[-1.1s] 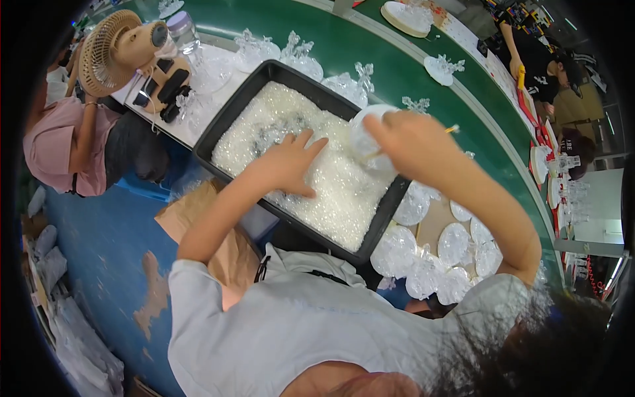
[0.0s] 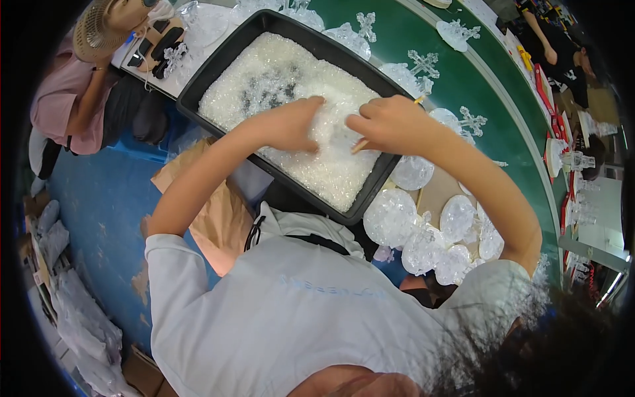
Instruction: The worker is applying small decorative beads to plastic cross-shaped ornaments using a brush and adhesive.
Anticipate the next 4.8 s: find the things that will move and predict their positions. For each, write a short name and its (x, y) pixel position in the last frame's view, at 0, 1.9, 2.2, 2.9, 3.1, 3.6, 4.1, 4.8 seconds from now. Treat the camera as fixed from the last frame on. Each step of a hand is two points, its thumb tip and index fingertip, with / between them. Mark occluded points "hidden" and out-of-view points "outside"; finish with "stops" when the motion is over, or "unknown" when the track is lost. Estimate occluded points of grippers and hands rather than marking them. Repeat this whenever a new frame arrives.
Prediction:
clear plastic cross ornament with round base: (347, 134) (333, 100) (340, 93) (326, 96) (343, 94) (343, 110) (333, 96) (335, 90)
small wooden-handled brush: (389, 124) (345, 176) (358, 171) (355, 177) (385, 159) (381, 56) (389, 189) (367, 178)
left hand: (309, 148)/(325, 97) (307, 57)/(324, 63) (292, 51)/(316, 40) (279, 71)/(323, 51) (252, 10)/(291, 10) (355, 120)/(387, 68) (358, 100)/(341, 59) (356, 89)/(344, 56)
right hand: (368, 149)/(351, 125) (350, 133)/(357, 158) (356, 133)/(361, 163) (345, 143)/(347, 164) (369, 128)/(369, 112) (376, 69)/(396, 33) (435, 220)/(428, 175) (348, 174)/(362, 162)

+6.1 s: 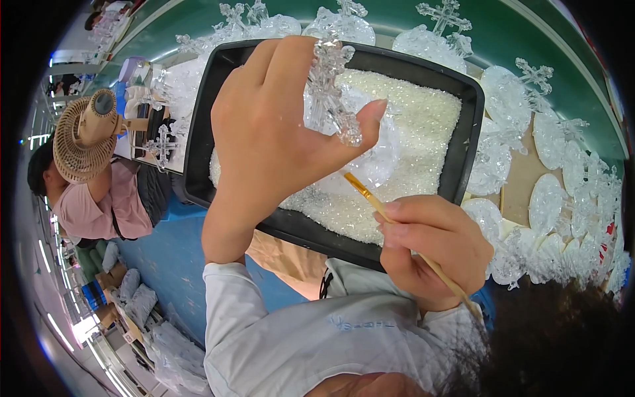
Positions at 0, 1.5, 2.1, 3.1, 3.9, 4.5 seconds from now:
clear plastic cross ornament with round base: (339, 114) (349, 122) (347, 117) (369, 138) (367, 139) (363, 148)
small wooden-handled brush: (412, 241) (432, 250) (443, 243) (406, 246) (437, 238) (433, 231)
left hand: (370, 103)/(326, 63) (348, 96)/(313, 53) (338, 96)/(345, 59) (348, 128)/(357, 83) (345, 132)/(368, 96) (346, 137)/(368, 98)
right hand: (391, 221)/(397, 224) (402, 223)/(411, 221) (420, 229)/(434, 229) (382, 235)/(398, 228) (412, 223)/(429, 224) (410, 210)/(421, 206)

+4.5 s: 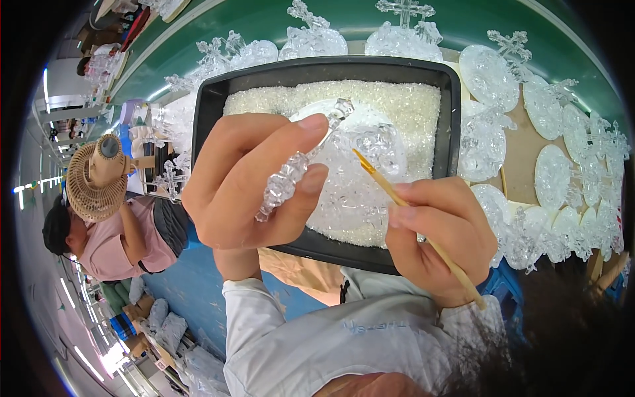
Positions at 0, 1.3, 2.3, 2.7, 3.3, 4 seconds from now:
clear plastic cross ornament with round base: (325, 159) (326, 160) (326, 164) (326, 163) (325, 165) (335, 173)
small wooden-handled brush: (419, 225) (429, 244) (430, 250) (427, 253) (443, 256) (439, 249)
left hand: (314, 151)/(314, 113) (310, 159)/(312, 119) (311, 163)/(315, 118) (309, 163)/(313, 120) (310, 161)/(316, 129) (318, 197)/(312, 140)
right hand: (395, 208)/(398, 203) (401, 230)/(416, 220) (395, 235)/(409, 227) (394, 235)/(404, 230) (411, 251)/(418, 241) (412, 239)/(411, 236)

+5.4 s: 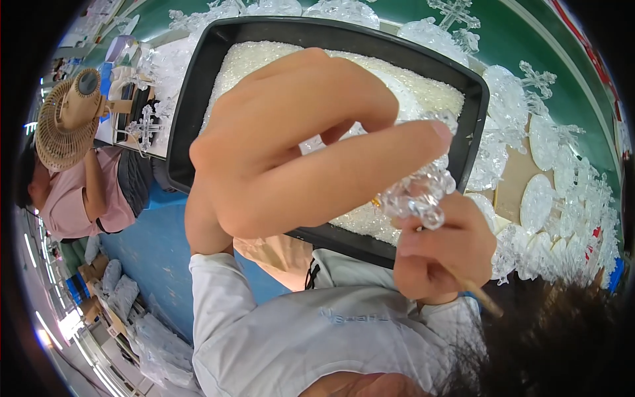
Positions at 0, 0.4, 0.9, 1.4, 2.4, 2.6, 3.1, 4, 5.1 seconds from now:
clear plastic cross ornament with round base: (409, 184) (377, 121) (365, 120) (366, 120) (358, 123) (347, 126) (361, 134) (363, 168) (351, 162)
small wooden-handled brush: (442, 260) (470, 250) (466, 260) (459, 253) (473, 257) (469, 255) (471, 253) (477, 243) (483, 259)
left hand: (382, 164)/(425, 117) (370, 122)/(357, 44) (340, 86)/(327, 28) (354, 100)/(341, 37) (325, 83)/(302, 20) (311, 90)/(292, 27) (301, 114)/(296, 36) (298, 195)/(302, 103) (350, 166)/(361, 77)
right hand: (406, 240)/(418, 234) (457, 256)/(462, 251) (443, 255)/(450, 250) (429, 243)/(454, 242) (453, 234)/(468, 234) (448, 240)/(466, 242) (449, 233)/(469, 241) (459, 250)/(475, 249) (492, 289)/(493, 292)

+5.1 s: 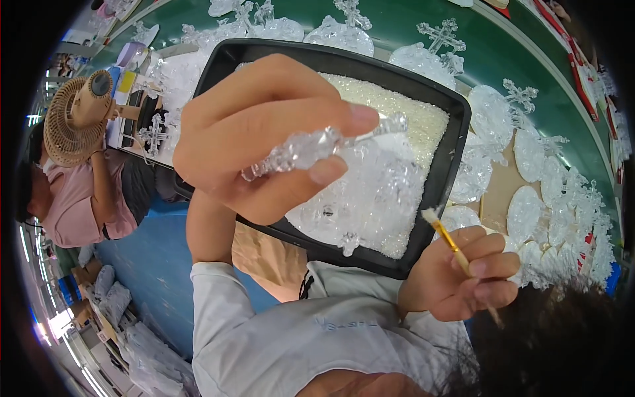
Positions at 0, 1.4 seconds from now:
clear plastic cross ornament with round base: (337, 174) (346, 140)
left hand: (337, 177)/(345, 109) (324, 121)/(324, 67)
right hand: (472, 288)/(473, 291) (432, 282)/(446, 259)

